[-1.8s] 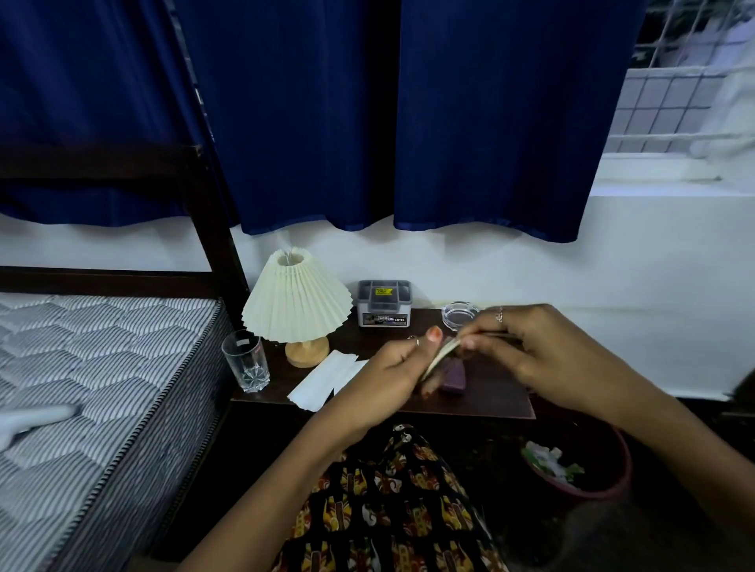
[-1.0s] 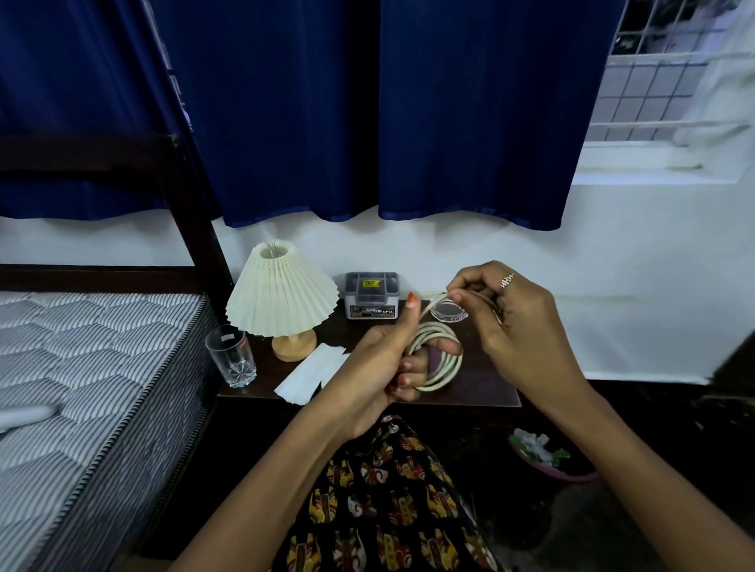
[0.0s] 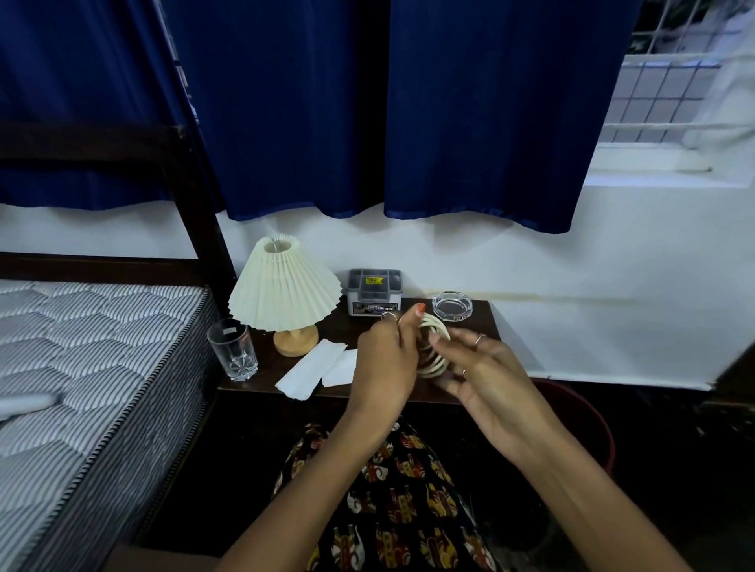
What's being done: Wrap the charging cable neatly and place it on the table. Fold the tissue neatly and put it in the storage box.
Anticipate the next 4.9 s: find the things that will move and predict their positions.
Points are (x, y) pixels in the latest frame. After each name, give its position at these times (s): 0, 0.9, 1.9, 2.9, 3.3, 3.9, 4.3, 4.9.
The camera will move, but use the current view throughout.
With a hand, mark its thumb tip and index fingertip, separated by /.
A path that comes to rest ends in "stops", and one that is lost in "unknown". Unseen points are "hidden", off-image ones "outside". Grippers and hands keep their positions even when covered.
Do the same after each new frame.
white charging cable: (432, 346) (427, 352) (437, 370) (479, 336) stops
purple glasses case: (438, 354) (438, 354) (438, 354) (438, 354) (438, 354) (443, 351) (438, 353) (399, 330)
left hand: (416, 302)/(412, 336) (413, 309)/(421, 342) (420, 339)/(443, 360) (474, 332)/(469, 324) (471, 333)/(468, 326) (424, 339)/(424, 327) (391, 376)/(384, 354) (377, 371)/(368, 348)
right hand: (429, 337)/(418, 333) (429, 348)/(422, 330) (443, 363)/(427, 356) (492, 337)/(489, 335) (491, 337)/(492, 332) (487, 330)/(491, 326) (449, 371)/(451, 344) (419, 317)/(416, 320)

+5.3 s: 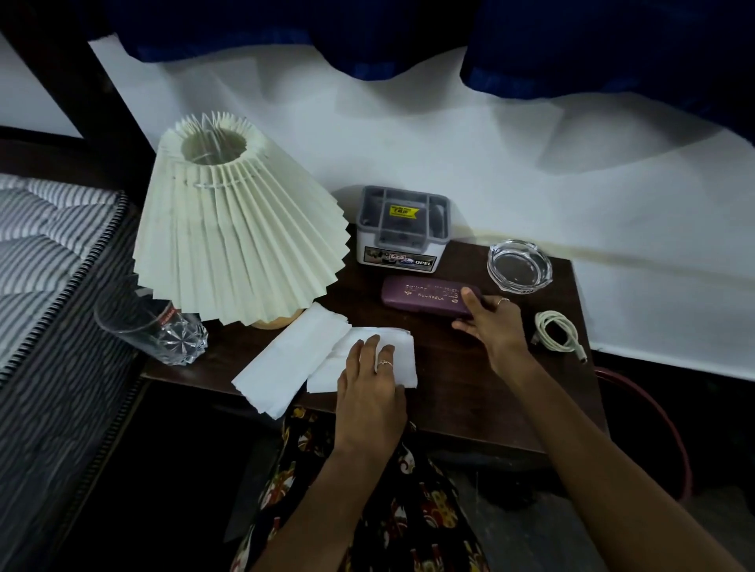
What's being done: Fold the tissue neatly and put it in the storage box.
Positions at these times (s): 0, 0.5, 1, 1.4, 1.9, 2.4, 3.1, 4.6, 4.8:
long white tissue: (291, 360) (291, 360) (290, 353) (290, 355) (319, 366) (391, 492) outside (480, 191) (465, 196)
left hand: (396, 379)/(388, 336) (358, 408)/(352, 364) (286, 382)/(261, 369) (260, 382)/(243, 373) (288, 391)/(273, 376) (331, 487)/(338, 438) (323, 566)/(376, 547) (330, 384)/(315, 350) (330, 381)/(316, 347)
right hand: (463, 288)/(469, 295) (472, 299)/(480, 308) (312, 317)/(335, 294) (310, 324)/(322, 306) (355, 345)/(352, 319) (438, 492)/(419, 437) (577, 552)/outside (478, 196)/(483, 191) (462, 197)/(466, 192)

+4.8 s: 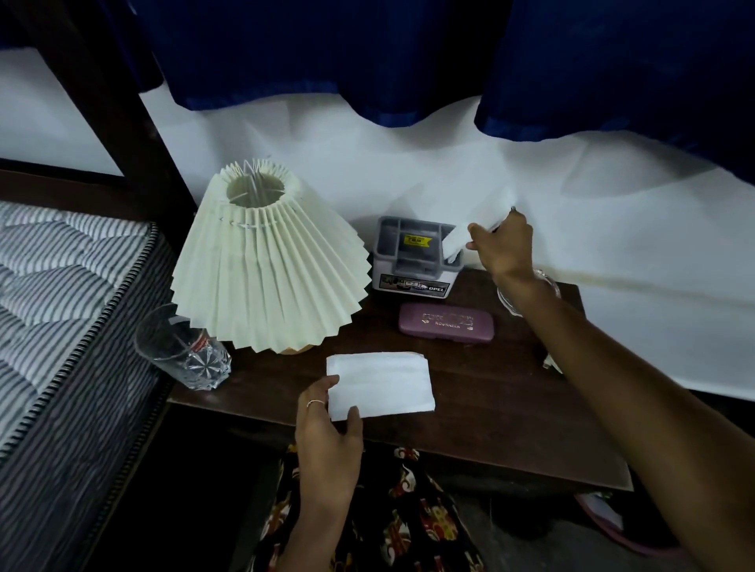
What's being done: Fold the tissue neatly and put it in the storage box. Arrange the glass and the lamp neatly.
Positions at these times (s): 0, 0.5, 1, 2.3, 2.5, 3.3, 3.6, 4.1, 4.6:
rectangular white tissue: (380, 383) (380, 383) (376, 386) (418, 388) (424, 375) (413, 220) (403, 216) (391, 217) (391, 217)
left hand: (352, 405)/(338, 372) (342, 405)/(323, 376) (355, 377)/(326, 361) (369, 381)/(384, 383) (384, 365)/(394, 376) (356, 387)/(356, 371) (356, 385)/(357, 369) (361, 387)/(361, 369) (355, 393)/(358, 374)
right hand: (474, 229)/(477, 223) (465, 259)/(477, 260) (404, 381)/(422, 366) (450, 383)/(445, 382) (468, 346)/(452, 340) (420, 224)/(419, 230) (400, 223)/(411, 211) (410, 230)/(420, 217) (467, 329)/(461, 323)

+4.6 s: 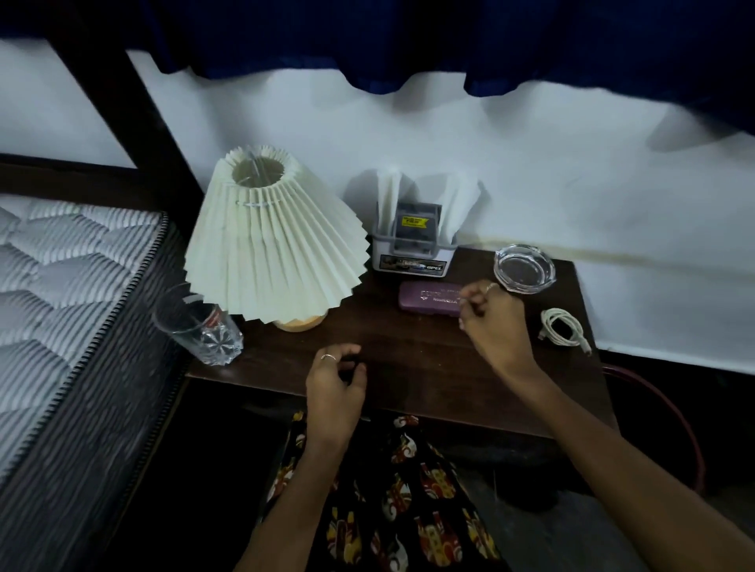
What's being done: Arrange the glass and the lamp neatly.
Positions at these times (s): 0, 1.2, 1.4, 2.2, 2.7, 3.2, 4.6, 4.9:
clear drinking glass: (198, 327) (198, 327) (218, 346) (520, 292) (557, 233) (543, 245) (535, 242) (535, 242)
table lamp with pleated shade: (276, 242) (276, 242) (276, 242) (276, 242) (276, 242) (276, 242) (281, 247) (285, 227)
left hand: (360, 364)/(361, 347) (266, 410)/(258, 399) (271, 416)/(262, 410) (382, 387)/(373, 353) (411, 376)/(389, 342) (415, 374)/(392, 341) (284, 335)/(274, 335) (292, 309)/(278, 311)
right hand: (464, 303)/(457, 298) (168, 356)/(201, 320) (194, 379)/(224, 327) (492, 309)/(519, 279) (535, 234)/(571, 220) (520, 242)/(557, 232) (324, 318)/(332, 317) (320, 315)/(308, 306)

